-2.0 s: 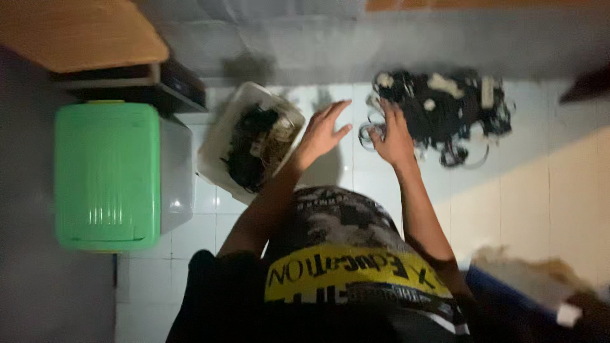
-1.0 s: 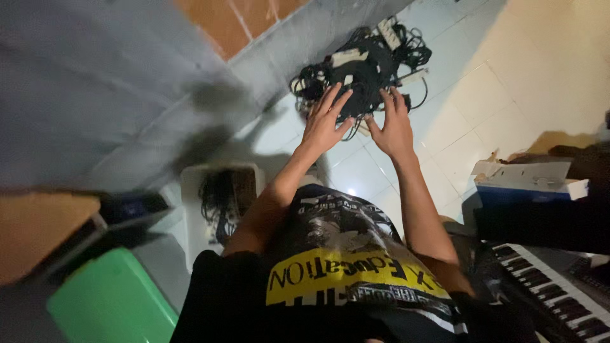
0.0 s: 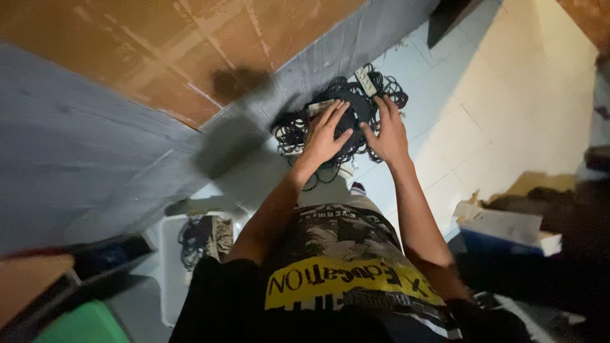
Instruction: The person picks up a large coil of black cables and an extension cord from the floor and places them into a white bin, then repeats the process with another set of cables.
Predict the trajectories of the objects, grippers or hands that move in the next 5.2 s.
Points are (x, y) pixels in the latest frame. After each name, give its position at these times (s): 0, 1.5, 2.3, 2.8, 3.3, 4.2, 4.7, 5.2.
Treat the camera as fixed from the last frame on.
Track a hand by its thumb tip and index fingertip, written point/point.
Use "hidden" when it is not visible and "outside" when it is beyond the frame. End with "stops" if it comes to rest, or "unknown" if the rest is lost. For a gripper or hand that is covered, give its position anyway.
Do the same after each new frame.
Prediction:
coiled black extension cord with white power strip: (338, 120) (338, 120) (338, 120) (338, 120) (338, 120) (356, 109) (353, 115) (358, 132)
left hand: (350, 129)/(346, 101) (363, 115)/(352, 92) (366, 131)/(355, 115) (359, 143)/(352, 130) (349, 143)/(342, 135) (350, 137)/(339, 126) (351, 146)/(340, 138) (354, 159)/(352, 154)
right hand: (362, 125)/(377, 97) (382, 110)/(390, 84) (378, 126)/(378, 106) (370, 132)/(370, 117) (363, 134)/(362, 122) (353, 134)/(351, 125) (353, 140)/(353, 131) (369, 157)/(366, 147)

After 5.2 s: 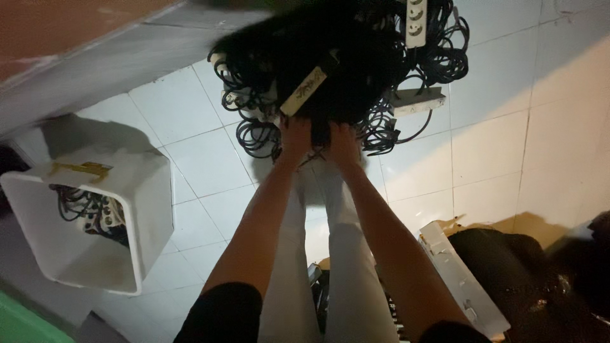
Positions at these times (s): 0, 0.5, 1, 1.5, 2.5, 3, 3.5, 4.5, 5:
coiled black extension cord with white power strip: (319, 108) (313, 180) hidden hidden hidden hidden hidden hidden hidden
left hand: (306, 132)/(306, 123) (299, 182)/(306, 166) (285, 257)/(286, 240) outside outside outside/(104, 284) outside/(143, 267) (234, 321)/(214, 263) outside/(186, 323)
right hand: (330, 140)/(332, 121) (329, 192)/(330, 159) (311, 278)/(319, 247) outside outside outside outside outside outside

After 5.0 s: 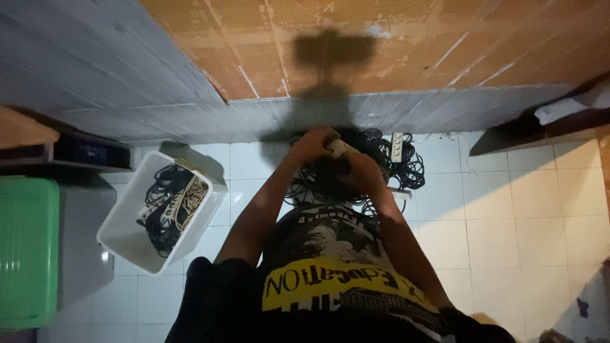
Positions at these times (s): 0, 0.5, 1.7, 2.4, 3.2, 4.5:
coiled black extension cord with white power strip: (332, 170) (331, 166) (335, 170) (338, 159) (336, 172) (319, 175)
left hand: (335, 155)/(338, 137) (340, 153)/(340, 141) (325, 171)/(333, 151) (317, 150)/(309, 131) (339, 166)/(339, 147) (319, 151)/(324, 147)
right hand: (340, 174)/(342, 160) (338, 171)/(340, 153) (342, 177)/(341, 157) (367, 169)/(369, 146) (343, 165)/(345, 149) (340, 179)/(334, 167)

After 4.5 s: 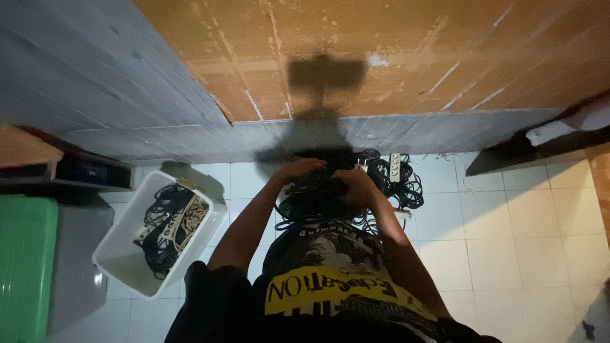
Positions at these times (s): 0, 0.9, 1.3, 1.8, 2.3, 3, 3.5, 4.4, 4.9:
coiled black extension cord with white power strip: (319, 191) (319, 190) (319, 190) (317, 189) (318, 190) (330, 179) (334, 171) (335, 166) (329, 164)
left hand: (319, 168)/(324, 164) (337, 163)/(333, 152) (330, 167)/(323, 171) (322, 171)/(324, 172) (323, 180)/(323, 180) (323, 164)/(320, 158) (278, 157)/(287, 149) (305, 164)/(322, 159) (309, 170)/(332, 167)
right hand: (340, 193)/(333, 182) (341, 194)/(333, 173) (340, 196)/(335, 176) (335, 196)/(328, 178) (336, 202)/(331, 176) (348, 183)/(353, 168) (370, 176)/(374, 165) (377, 171)/(374, 164) (371, 171)/(375, 155)

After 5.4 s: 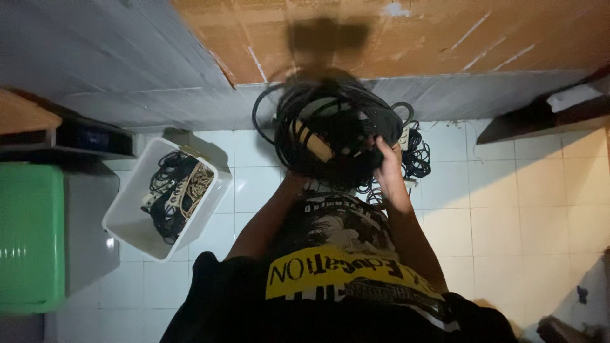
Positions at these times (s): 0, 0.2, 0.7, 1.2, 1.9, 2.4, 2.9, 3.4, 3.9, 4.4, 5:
coiled black extension cord with white power strip: (334, 133) (334, 130) (324, 141) (323, 151) (341, 164) (318, 190) (259, 236) (205, 303) (185, 314) (179, 288) (171, 266)
left hand: (289, 136)/(319, 127) (272, 139)/(304, 125) (262, 151)/(286, 137) (294, 166)/(286, 148) (306, 179)/(306, 168) (290, 212)/(281, 199) (235, 266)/(224, 256) (190, 342)/(182, 331) outside (170, 329)/(161, 322) (157, 303)/(150, 297)
right hand: (378, 137)/(375, 132) (376, 141)/(373, 140) (365, 151)/(363, 148) (363, 154)/(364, 154) (377, 157)/(378, 157) (351, 175)/(354, 171) (284, 210)/(288, 211) (220, 270)/(226, 268) (200, 279)/(208, 278) (193, 255)/(203, 256) (189, 234)/(198, 232)

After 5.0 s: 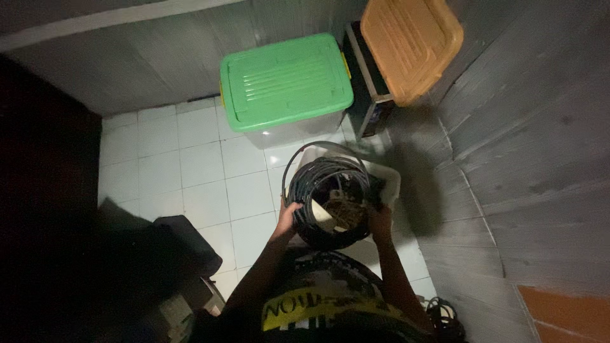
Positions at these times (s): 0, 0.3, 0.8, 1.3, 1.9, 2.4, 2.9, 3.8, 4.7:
coiled black extension cord with white power strip: (332, 201) (326, 178) (320, 166) (315, 163) (328, 163) (330, 154) (327, 166) (315, 152) (315, 152)
left hand: (298, 207)/(294, 193) (299, 173)/(302, 171) (289, 162)/(289, 151) (293, 163)/(295, 156) (309, 160)/(308, 156) (322, 153)/(310, 139) (320, 163)/(309, 146) (321, 169)/(317, 156) (361, 148)/(364, 128)
right hand: (365, 203)/(366, 206) (360, 181)/(359, 185) (345, 173)/(345, 177) (336, 170)/(338, 175) (348, 164)/(348, 169) (343, 161)/(349, 158) (345, 167)/(352, 162) (338, 170)/(343, 159) (381, 144)/(393, 127)

